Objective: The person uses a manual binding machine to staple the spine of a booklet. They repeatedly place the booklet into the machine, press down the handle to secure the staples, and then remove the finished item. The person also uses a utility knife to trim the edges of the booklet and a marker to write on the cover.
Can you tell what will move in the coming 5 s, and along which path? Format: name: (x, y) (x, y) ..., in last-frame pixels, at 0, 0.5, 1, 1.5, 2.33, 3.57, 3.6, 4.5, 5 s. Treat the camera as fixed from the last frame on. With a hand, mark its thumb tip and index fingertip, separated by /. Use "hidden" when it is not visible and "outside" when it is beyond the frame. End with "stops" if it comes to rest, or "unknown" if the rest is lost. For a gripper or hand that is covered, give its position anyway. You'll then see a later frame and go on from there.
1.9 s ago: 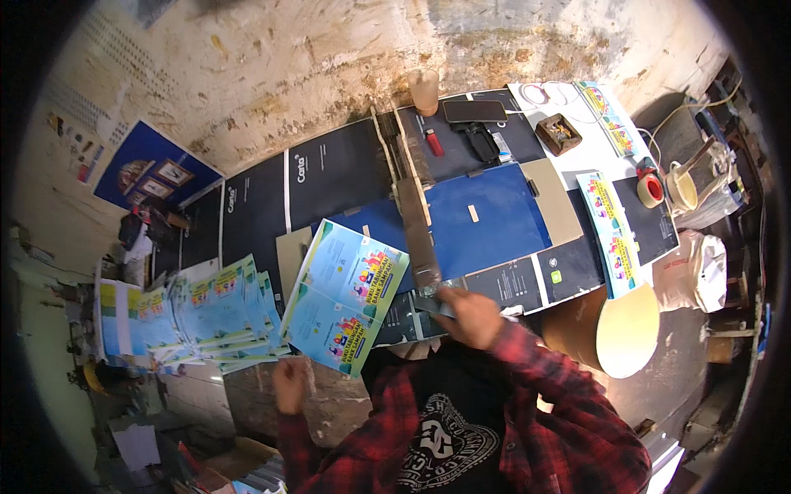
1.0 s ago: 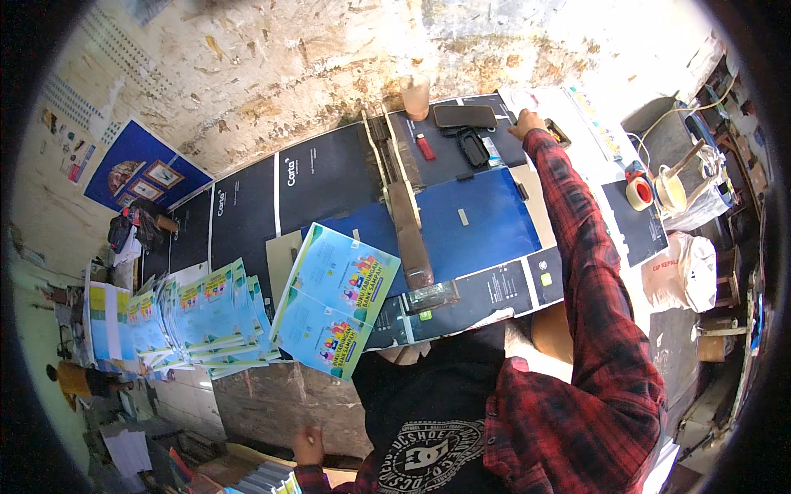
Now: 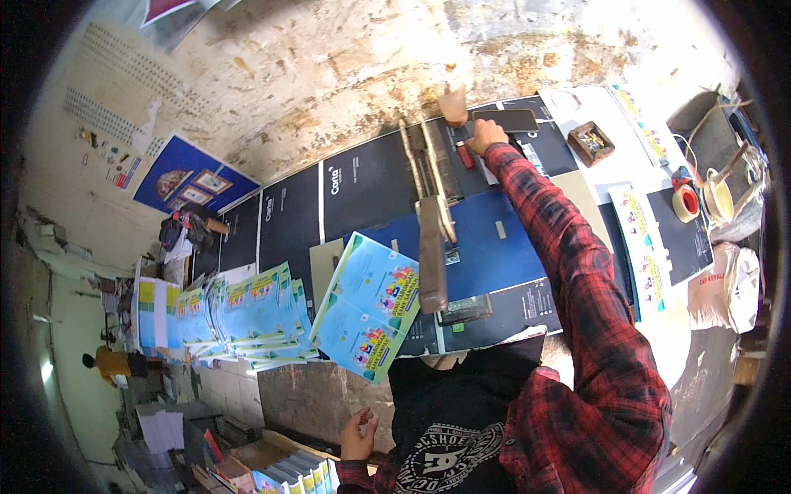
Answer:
blue printed booklet cover sheet: (367, 305) (369, 304) (384, 302) (380, 306) (427, 321) (487, 278) (486, 275) (499, 249) (505, 247)
left hand: (376, 420)/(367, 409) (338, 353)/(330, 339) (338, 276)/(325, 272) (348, 282)/(335, 282) (380, 364)/(400, 351) (412, 305)/(420, 300) (411, 301)/(419, 295) (424, 255)/(429, 252) (426, 253)/(432, 253)
right hand: (465, 143)/(479, 131) (543, 138)/(549, 133) (533, 357)/(534, 349) (397, 339)/(402, 321) (475, 340)/(478, 328) (540, 242)/(545, 220) (540, 236)/(545, 214) (497, 250)/(518, 217) (502, 246)/(522, 215)

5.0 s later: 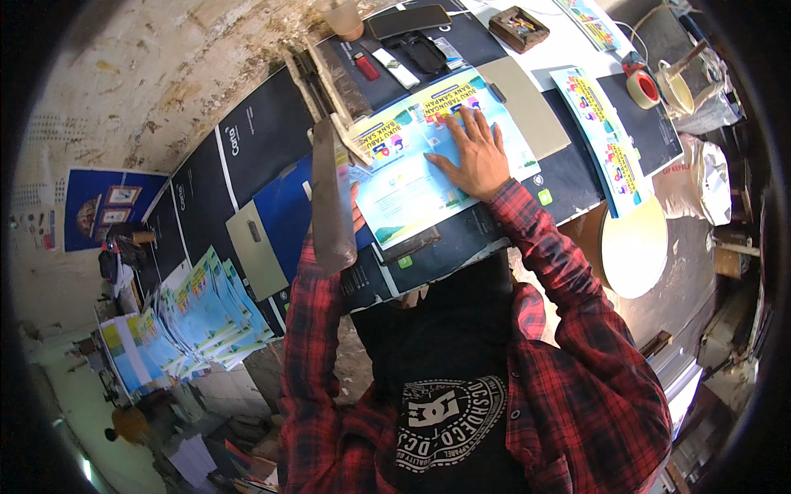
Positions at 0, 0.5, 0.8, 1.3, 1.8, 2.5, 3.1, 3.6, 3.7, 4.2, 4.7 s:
blue printed booklet cover sheet: (439, 157) (433, 154) (438, 155) (426, 155) (422, 160) (424, 148) (442, 146) (414, 159) (413, 160) (396, 177) (395, 177)
metal binding machine lever handle: (331, 198) (331, 198) (331, 198) (331, 198) (308, 186) (347, 185) (404, 137) (404, 137) (404, 137) (351, 169) (350, 182)
left hand: (348, 186)/(357, 185) (367, 184)/(372, 183) (358, 198)/(346, 189) (393, 208)/(366, 184) (397, 203)/(371, 178) (394, 204)/(369, 179) (394, 200)/(379, 171) (365, 215)/(351, 189) (366, 213)/(353, 187) (366, 218)/(352, 193) (360, 217)/(345, 193)
right hand: (433, 157)/(450, 116) (403, 161)/(421, 117) (421, 156)/(426, 115) (438, 148)/(428, 112) (323, 212)/(289, 174) (355, 234)/(355, 165) (487, 124)/(509, 80) (482, 128)/(480, 92) (472, 117)/(472, 79) (352, 244)/(355, 163) (318, 167)/(341, 140)

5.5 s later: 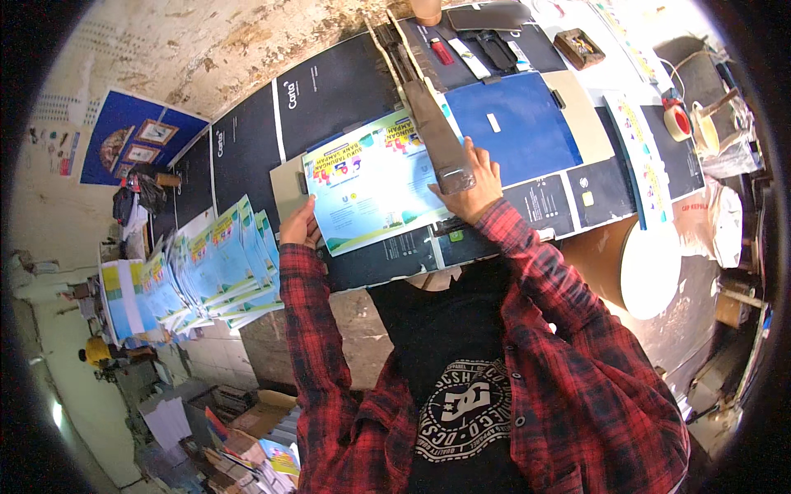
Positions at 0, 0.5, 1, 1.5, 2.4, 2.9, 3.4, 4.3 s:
blue printed booklet cover sheet: (383, 177) (388, 177) (406, 170) (421, 168) (435, 162) (437, 162) (433, 159) (403, 171)
metal binding machine lever handle: (436, 136) (436, 136) (436, 136) (436, 136) (422, 115) (438, 119) (513, 106) (428, 116)
left hand: (311, 197)/(316, 199) (317, 198)/(324, 200) (329, 189)/(337, 189) (334, 187)/(337, 188) (429, 186)/(405, 161) (430, 191)/(407, 165) (417, 189)/(396, 167) (395, 200)/(377, 176)
right hand: (436, 186)/(448, 145) (451, 191)/(459, 149) (455, 179)/(470, 139) (437, 191)/(434, 151) (403, 170)/(434, 98) (435, 167)/(436, 104) (500, 133)/(503, 121) (419, 196)/(437, 133)

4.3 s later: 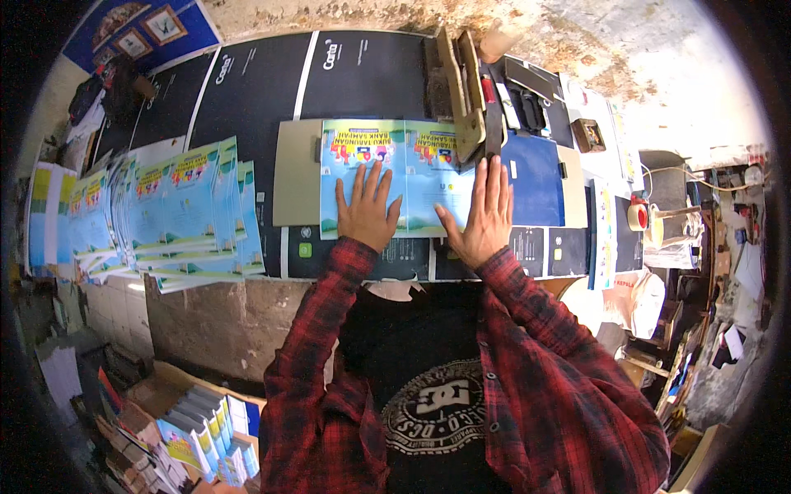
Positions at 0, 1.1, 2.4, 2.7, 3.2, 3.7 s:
blue printed booklet cover sheet: (404, 177) (259, 187) (205, 204) stops
metal binding machine lever handle: (493, 146) (531, 175) stops
left hand: (398, 202)/(388, 173) (174, 189)/(175, 191) (413, 312)/(430, 274) (381, 319)/(388, 281) (455, 326)/(467, 300) (488, 312)/(501, 285)
right hand: (441, 208)/(486, 161) (496, 232)/(502, 208) (579, 226)/(606, 233) (578, 231)/(611, 228) (581, 238)/(604, 240) (577, 234)/(601, 241)

